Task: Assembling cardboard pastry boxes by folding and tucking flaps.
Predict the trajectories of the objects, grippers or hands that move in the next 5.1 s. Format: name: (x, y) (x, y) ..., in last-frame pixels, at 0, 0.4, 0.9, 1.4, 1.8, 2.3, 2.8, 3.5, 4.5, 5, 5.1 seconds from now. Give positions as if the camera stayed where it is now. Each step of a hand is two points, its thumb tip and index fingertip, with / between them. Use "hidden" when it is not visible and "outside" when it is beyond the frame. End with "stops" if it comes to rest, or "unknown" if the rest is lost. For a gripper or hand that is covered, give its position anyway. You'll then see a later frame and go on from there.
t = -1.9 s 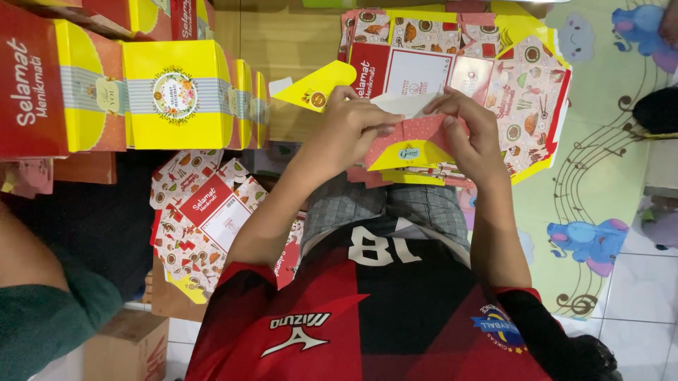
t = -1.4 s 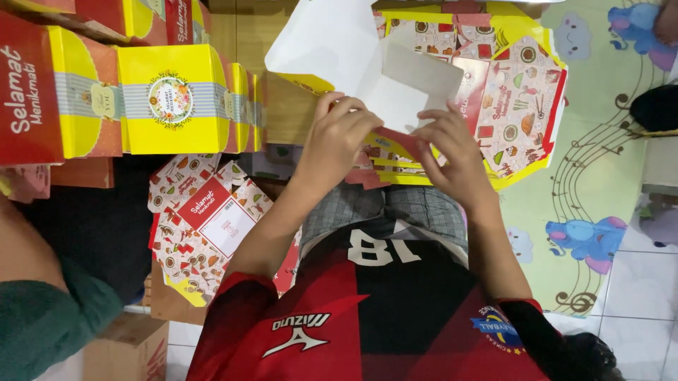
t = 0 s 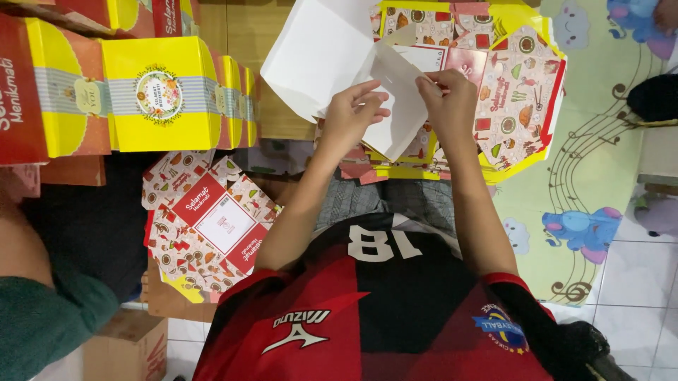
yellow and pink cardboard pastry box: (371, 85) (367, 101) (358, 93) (355, 100) (353, 103) (354, 106) (354, 106) (354, 104) (331, 127) (384, 98) (394, 93)
left hand: (379, 94)/(379, 81) (353, 71)/(364, 51) (340, 101)/(340, 102) (339, 117)/(333, 118) (335, 124)/(328, 127) (338, 125)/(333, 130) (360, 122)/(355, 128) (361, 117)/(364, 116) (384, 121)/(389, 116) (415, 151)/(419, 144) (405, 153)/(414, 144)
right hand: (422, 77)/(421, 75) (414, 93)/(410, 83) (388, 109)/(381, 112) (379, 117)/(371, 121) (374, 122)/(368, 126) (379, 121)/(372, 123) (372, 126)/(367, 128) (380, 124)/(377, 123) (384, 145)/(390, 120) (425, 109)/(436, 91) (435, 103)/(446, 88)

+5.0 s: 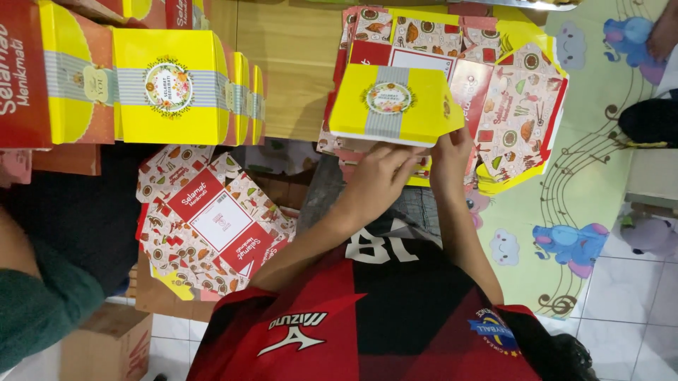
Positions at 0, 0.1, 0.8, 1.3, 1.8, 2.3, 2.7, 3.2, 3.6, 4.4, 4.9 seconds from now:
yellow and pink cardboard pastry box: (392, 104) (402, 100) (417, 96) (413, 85) (421, 85) (404, 102) (404, 104) (401, 117) (402, 118) (403, 128) (408, 108)
left hand: (421, 158)/(424, 151) (411, 159)/(419, 151) (353, 119)/(385, 76) (370, 48)/(367, 30) (385, 46)/(380, 75) (416, 55)/(368, 76) (388, 62)/(381, 1) (345, 78)/(376, 60) (352, 86)/(376, 70) (365, 152)/(357, 106) (373, 137)/(358, 86)
right hand: (431, 117)/(442, 101) (441, 111)/(452, 98) (452, 106)/(468, 74) (474, 64)/(460, 53) (457, 57)/(470, 27) (426, 66)/(447, 60) (420, 75)/(463, 31) (483, 83)/(465, 62) (480, 92)/(464, 73) (428, 143)/(448, 115) (429, 126)/(459, 95)

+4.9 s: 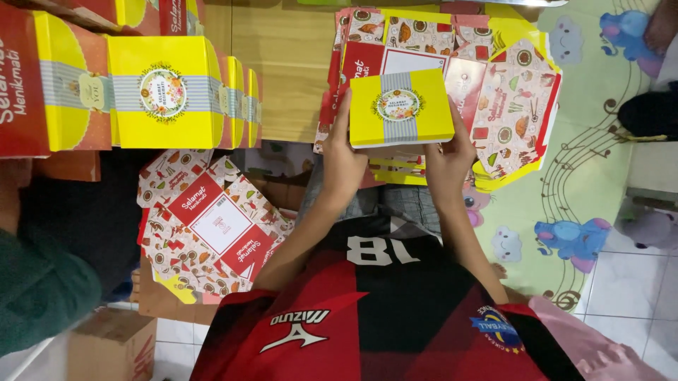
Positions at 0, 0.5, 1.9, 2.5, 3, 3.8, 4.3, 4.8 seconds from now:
left hand: (366, 139)/(349, 89) (368, 142)/(349, 86) (356, 141)/(365, 99) (374, 150)/(369, 109) (370, 155)/(373, 122) (373, 155)/(360, 109) (377, 152)/(376, 117) (383, 148)/(366, 106)
right hand: (421, 126)/(449, 95) (422, 127)/(447, 97) (436, 138)/(440, 96) (434, 152)/(440, 104) (437, 151)/(429, 120) (441, 147)/(435, 116) (446, 147)/(439, 113) (446, 148)/(441, 110)

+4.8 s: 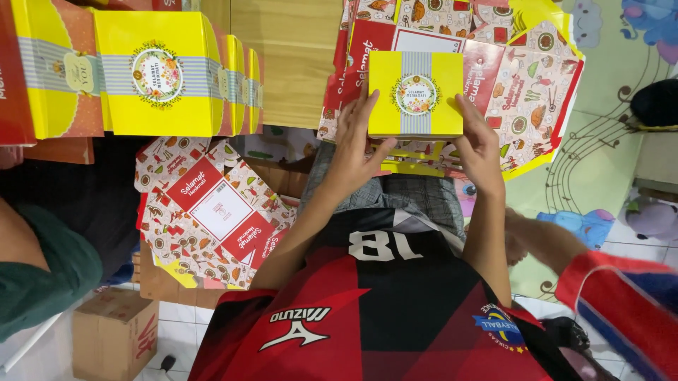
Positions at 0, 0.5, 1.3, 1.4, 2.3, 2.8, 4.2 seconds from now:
left hand: (393, 137)/(376, 92) (368, 134)/(362, 91) (363, 137)/(379, 118) (362, 139)/(379, 117) (373, 139)/(375, 116) (371, 135)/(374, 116) (371, 135)/(389, 124)
right hand: (458, 138)/(456, 97) (451, 138)/(450, 95) (447, 137)/(448, 118) (448, 136)/(446, 119) (455, 136)/(441, 116) (445, 134)/(437, 116) (419, 136)/(415, 122)

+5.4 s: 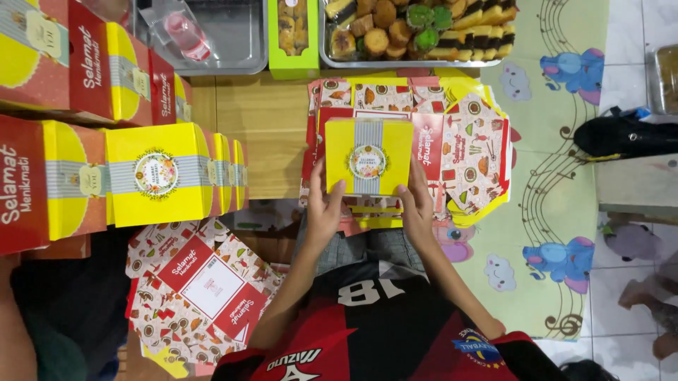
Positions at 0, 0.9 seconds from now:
yellow and pink cardboard pastry box: (368, 158) (354, 171)
left hand: (346, 182)/(327, 156) (299, 180)/(281, 147)
right hand: (400, 185)/(410, 154) (384, 177)/(385, 146)

